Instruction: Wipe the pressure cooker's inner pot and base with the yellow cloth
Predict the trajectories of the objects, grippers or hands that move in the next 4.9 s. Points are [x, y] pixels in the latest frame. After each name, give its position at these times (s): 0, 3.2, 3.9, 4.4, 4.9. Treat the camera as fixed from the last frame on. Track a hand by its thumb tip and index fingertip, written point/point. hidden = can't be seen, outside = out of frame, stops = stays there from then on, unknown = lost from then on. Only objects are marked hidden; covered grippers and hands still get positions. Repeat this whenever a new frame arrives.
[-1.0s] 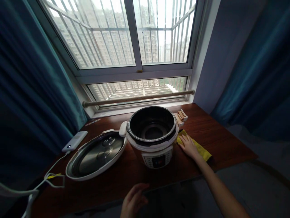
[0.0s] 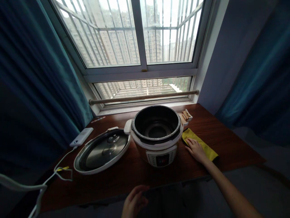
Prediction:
pressure cooker lid: [103, 151] hidden [150, 116] [160, 122] [161, 120]
right hand: [187, 147]/[185, 140] [178, 123]/[170, 125] [180, 101]/[176, 98] [176, 131]/[179, 114] [183, 122]/[179, 114]

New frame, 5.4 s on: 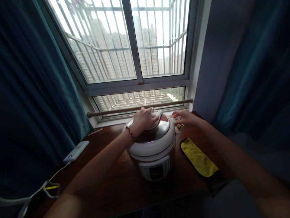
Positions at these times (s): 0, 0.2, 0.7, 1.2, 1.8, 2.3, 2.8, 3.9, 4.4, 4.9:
left hand: [159, 117]/[152, 113] [162, 119]/[153, 114] [156, 123]/[151, 119] [155, 123]/[151, 119] [155, 123]/[150, 118] [153, 121]/[148, 116] [155, 123]/[150, 117] [153, 122]/[146, 118] [160, 123]/[150, 118] [155, 124]/[148, 118]
right hand: [175, 125]/[171, 116] [175, 125]/[171, 117] [174, 124]/[170, 114] [175, 124]/[171, 114] [175, 125]/[171, 114] [175, 125]/[173, 114] [174, 125]/[171, 114] [173, 122]/[171, 113] [171, 120]/[169, 112] [173, 123]/[170, 113]

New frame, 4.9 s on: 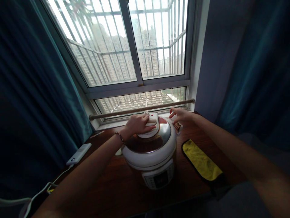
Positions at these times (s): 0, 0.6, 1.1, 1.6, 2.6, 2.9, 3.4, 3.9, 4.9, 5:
left hand: [154, 127]/[147, 121] [153, 129]/[147, 123] [154, 128]/[148, 123] [156, 125]/[146, 122] [116, 147]/[117, 140] [115, 148]/[117, 141] [116, 147]/[118, 140] [118, 142]/[121, 136] stops
right hand: [173, 125]/[170, 115] [175, 129]/[171, 119] [178, 121]/[175, 119] [179, 123]/[175, 120] [177, 122]/[173, 119] [174, 123]/[169, 121] [173, 126]/[170, 120] [174, 124]/[174, 120] [210, 160]/[209, 165] [203, 148]/[201, 149]

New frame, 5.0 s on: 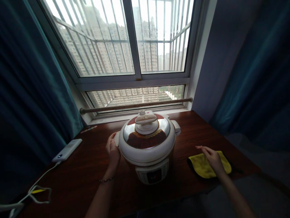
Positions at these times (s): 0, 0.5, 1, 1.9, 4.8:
pressure cooker lid: [147, 134] [147, 135] [156, 119] [163, 119] [193, 112]
pressure cooker body: [150, 168] [150, 166] [157, 143] [163, 144] [193, 134]
left hand: [113, 139]/[117, 134] [115, 138]/[118, 133] [131, 129]/[130, 123] [139, 117]/[142, 114] [171, 116]/[166, 113]
right hand: [201, 148]/[198, 148] [175, 119]/[174, 126] unknown

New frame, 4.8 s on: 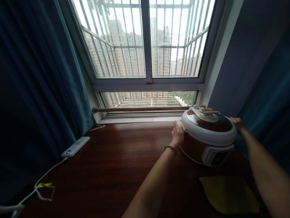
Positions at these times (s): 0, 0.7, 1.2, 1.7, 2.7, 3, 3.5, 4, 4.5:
left hand: [181, 125]/[176, 121] [177, 133]/[173, 129] [132, 164]/[132, 173] [134, 167]/[134, 171] [139, 166]/[147, 166] [142, 168]/[147, 167] [142, 168]/[145, 171] [142, 168]/[144, 172] [142, 170]/[147, 167]

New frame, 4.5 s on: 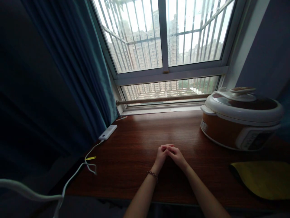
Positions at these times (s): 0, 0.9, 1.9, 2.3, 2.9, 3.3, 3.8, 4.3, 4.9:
yellow cloth with black trim: [264, 179] [264, 179] [264, 179] [264, 179] [251, 179] [208, 176] [186, 175] [158, 173] [132, 171]
left hand: [170, 147]/[173, 146] [170, 146]/[174, 147] [170, 147]/[170, 141] [166, 146]/[166, 153] [166, 149]/[168, 152] [195, 179]/[194, 168] [174, 181]/[174, 168] [169, 183]/[170, 170] [140, 177]/[142, 166]
right hand: [166, 151]/[163, 147] [167, 150]/[163, 144] [168, 149]/[163, 143] [189, 156]/[187, 148] [223, 178]/[214, 173] [195, 177]/[188, 172] [205, 191]/[198, 182] [175, 188]/[167, 177] [206, 185]/[200, 176]

